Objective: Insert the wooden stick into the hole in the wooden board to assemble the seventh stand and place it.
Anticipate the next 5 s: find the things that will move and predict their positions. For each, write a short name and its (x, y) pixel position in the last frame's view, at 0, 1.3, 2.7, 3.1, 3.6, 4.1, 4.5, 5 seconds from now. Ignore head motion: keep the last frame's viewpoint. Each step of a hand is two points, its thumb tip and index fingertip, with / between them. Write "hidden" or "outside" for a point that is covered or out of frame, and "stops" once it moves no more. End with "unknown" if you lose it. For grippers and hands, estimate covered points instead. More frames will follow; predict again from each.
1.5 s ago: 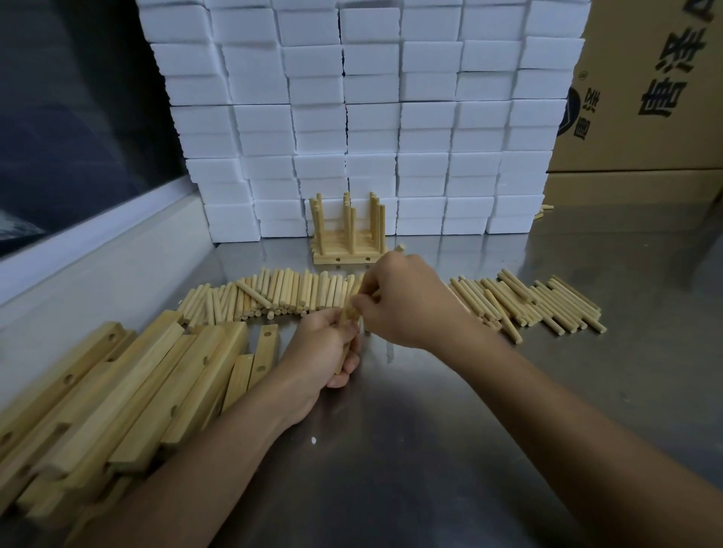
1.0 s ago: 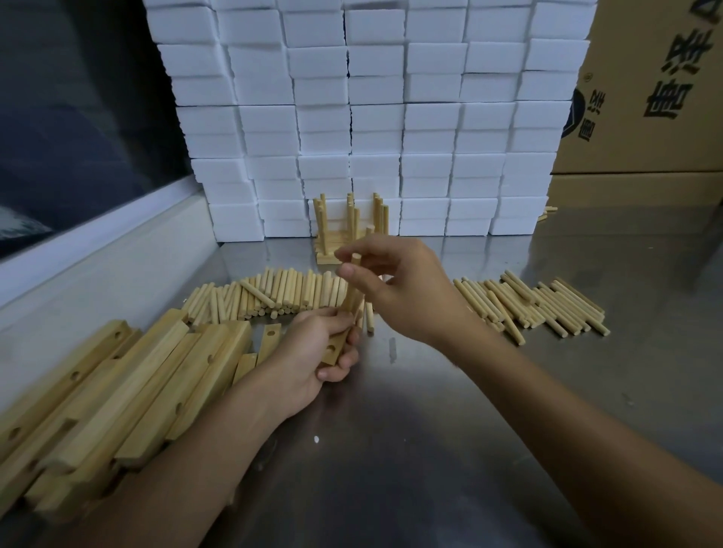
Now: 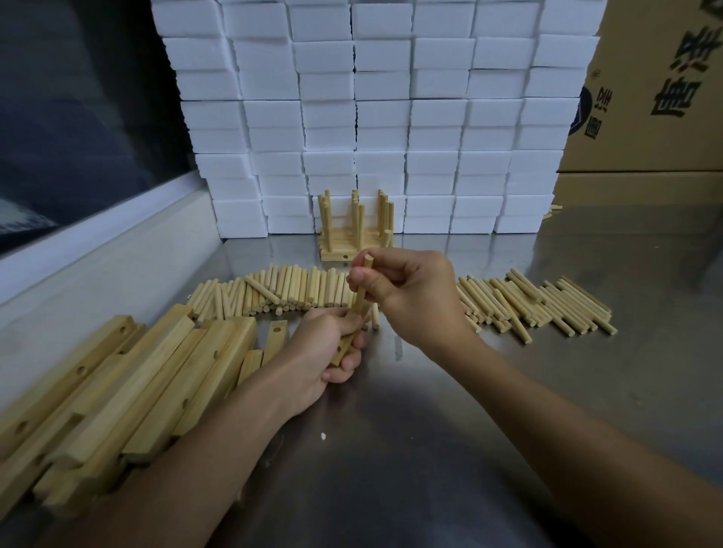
wooden board with three holes: (347, 337) (322, 337) (316, 337) (313, 336) (311, 341) (310, 341) (310, 337) (315, 312)
round wooden stick: (361, 286) (327, 283) (319, 279) (317, 278) (321, 281) (320, 283) (320, 282) (312, 265)
round wooden stick: hidden (424, 300) (385, 304) (352, 322) (319, 323) (321, 322) (325, 321) (352, 282)
left hand: (357, 321)/(364, 328) (320, 285)/(348, 310) (313, 287)/(347, 307) (310, 285)/(348, 306) (318, 298)/(334, 331) (316, 296)/(346, 305) (307, 286)/(340, 312) (280, 279)/(335, 298)
right hand: (357, 273)/(353, 272) (417, 310)/(421, 301) (385, 306)/(378, 291) (339, 313)/(333, 339) (310, 341)/(316, 345) (301, 342)/(311, 351) (295, 348)/(317, 356) (342, 330)/(341, 315)

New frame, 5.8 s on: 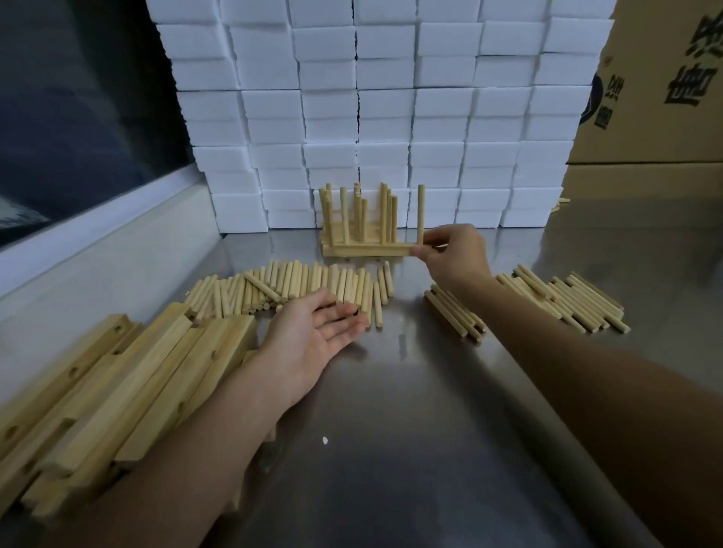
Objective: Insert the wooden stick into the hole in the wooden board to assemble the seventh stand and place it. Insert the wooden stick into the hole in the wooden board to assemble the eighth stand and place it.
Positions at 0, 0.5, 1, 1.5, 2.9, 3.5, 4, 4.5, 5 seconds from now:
wooden board with three holes: (378, 249) (363, 254) stops
round wooden stick: (383, 215) (365, 224) stops
round wooden stick: (420, 215) (398, 225) stops
wooden board with three holes: hidden hidden hidden (272, 344) (323, 340) (321, 336) (325, 335) (328, 331) (342, 333)
round wooden stick: (377, 305) (377, 305) (377, 305) (377, 305) (377, 305) (377, 297) (397, 307) (408, 293) (391, 294)
left hand: (330, 291)/(344, 298) (331, 289)/(346, 297) (331, 290)/(346, 298) (365, 286)/(374, 297) (360, 296)/(348, 298) (332, 288)/(347, 303) (342, 300)/(350, 306) (341, 292)/(348, 295) (366, 308)/(369, 288)
right hand: (414, 244)/(417, 237) (395, 252)/(399, 254) (405, 242)/(405, 249) (413, 294)/(416, 298) (421, 288)/(420, 288) (371, 311)/(371, 313) (406, 311)/(404, 302) (389, 285)/(404, 296) (388, 297)/(381, 283)

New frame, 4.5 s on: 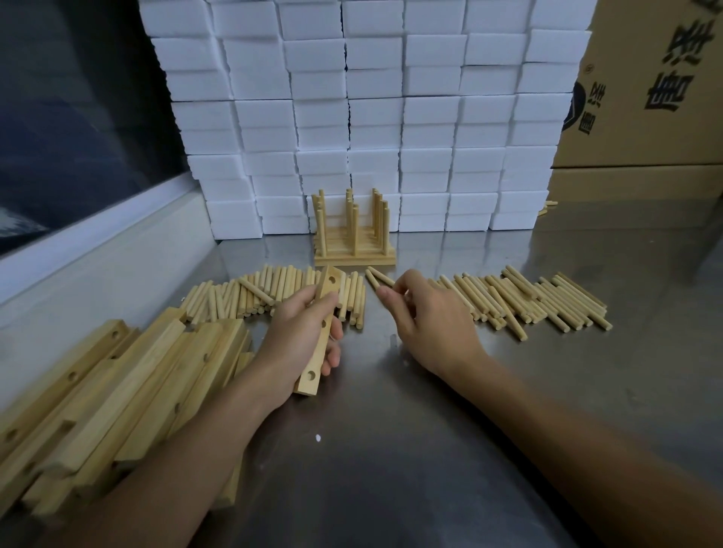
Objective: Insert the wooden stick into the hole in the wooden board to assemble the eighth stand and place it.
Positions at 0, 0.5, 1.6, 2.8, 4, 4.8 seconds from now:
wooden board with three holes: (321, 332) (334, 334) (359, 308) (343, 348) (314, 328) (312, 324)
round wooden stick: (398, 295) (382, 295) (393, 298) (392, 285) (327, 254) (321, 247)
left hand: (333, 295)/(340, 298) (358, 309)/(359, 290) (362, 323)/(365, 269) (353, 301)/(370, 324) (320, 289)/(345, 304) (312, 298)/(338, 301)
right hand: (379, 287)/(394, 298) (378, 298)/(372, 285) (389, 294)/(376, 307) (371, 298)/(372, 292) (383, 310)/(398, 321) (401, 321)/(383, 292)

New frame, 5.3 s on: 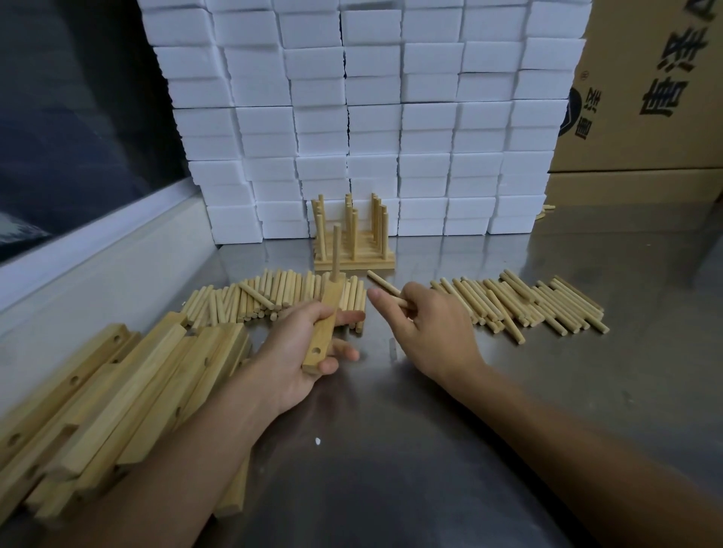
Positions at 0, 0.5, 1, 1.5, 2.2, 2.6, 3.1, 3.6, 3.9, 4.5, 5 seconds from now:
wooden board with three holes: (323, 324) (326, 321) (326, 321) (331, 321) (335, 329) (336, 329) (337, 331) (319, 334) (320, 340) (322, 341) (313, 329)
round wooden stick: (336, 253) (343, 250) (344, 250) (353, 253) (373, 250) (378, 252) (375, 254) (349, 244) (355, 243) (353, 246) (332, 254)
round wooden stick: (398, 302) (390, 275) (414, 276) (387, 286) (354, 289) (357, 288) (356, 287) (334, 285) (338, 286) (339, 287) (331, 280)
left hand: (329, 307)/(345, 300) (333, 317)/(349, 315) (334, 317)/(349, 314) (334, 332)/(355, 317) (337, 336)/(353, 326) (338, 337)/(355, 329) (338, 334)/(353, 330) (316, 294)/(340, 316) (326, 295)/(347, 320) (322, 297)/(345, 325) (309, 293)/(338, 315)
right hand: (373, 291)/(412, 320) (399, 291)/(392, 267) (399, 278)/(406, 284) (380, 279)/(373, 286) (346, 288)/(348, 292) (346, 290)/(350, 297) (345, 290)/(348, 296) (345, 261)/(336, 259) (339, 265)/(332, 263) (336, 267)/(334, 269) (352, 287)/(359, 298)

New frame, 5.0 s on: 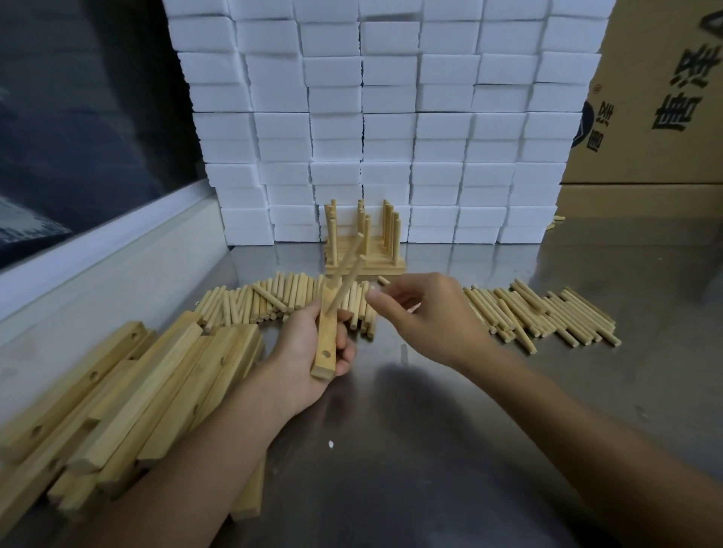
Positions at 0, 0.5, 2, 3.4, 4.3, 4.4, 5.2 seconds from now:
round wooden stick: hidden (426, 309) (416, 321) (413, 307) (365, 330) (361, 333) (336, 323)
right hand: (367, 293)/(373, 304) (428, 310)/(439, 308) (394, 314)/(395, 313) (405, 308)/(398, 297) (354, 337)/(350, 347) (350, 342)/(348, 352) (315, 332)/(327, 343)

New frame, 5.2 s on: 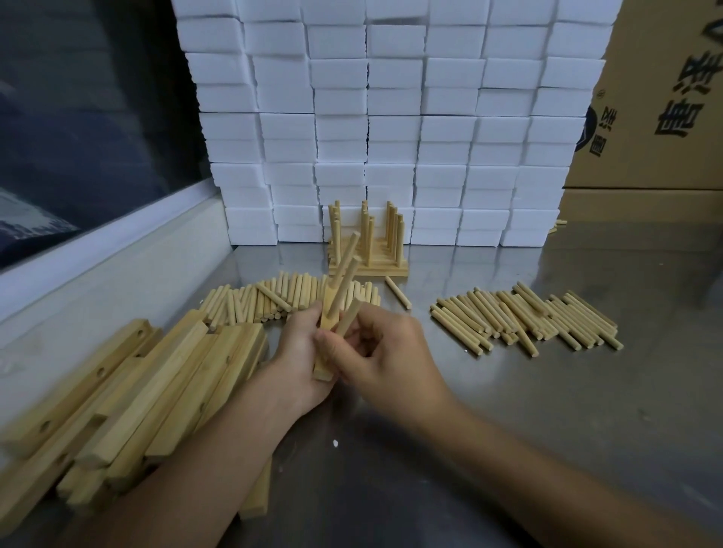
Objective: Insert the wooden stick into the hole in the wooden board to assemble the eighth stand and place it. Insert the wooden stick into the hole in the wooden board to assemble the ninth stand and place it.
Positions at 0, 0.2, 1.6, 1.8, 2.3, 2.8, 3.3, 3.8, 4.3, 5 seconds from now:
wooden board with three holes: (327, 333) (327, 332) (438, 279) (440, 281) (379, 276) (364, 275) (372, 278) stops
round wooden stick: (346, 259) (340, 258) (414, 235) (410, 248) (354, 249) (338, 247) stops
round wooden stick: (343, 287) (339, 287) (444, 245) (438, 251) (386, 250) (370, 246) stops
round wooden stick: (343, 323) (340, 325) (483, 256) (473, 251) (420, 249) (401, 248) stops
wooden board with three holes: (260, 480) (260, 480) (260, 480) (260, 480) (260, 480) (260, 480) (260, 480) (276, 440) (288, 458) (396, 354)
left hand: (320, 299)/(356, 319) (321, 299)/(354, 320) (344, 307)/(347, 307) (345, 309)/(351, 309) (343, 311)/(352, 312) (344, 312)/(354, 313) (333, 270)/(342, 276) (272, 376)/(281, 352) (319, 351)/(328, 342) (389, 358)/(392, 345)
right hand: (320, 332)/(332, 343) (329, 333)/(327, 338) (456, 282)/(468, 287) (458, 280)/(472, 286) (405, 278)/(417, 276) (399, 270)/(409, 277) (409, 315)/(418, 325) stops

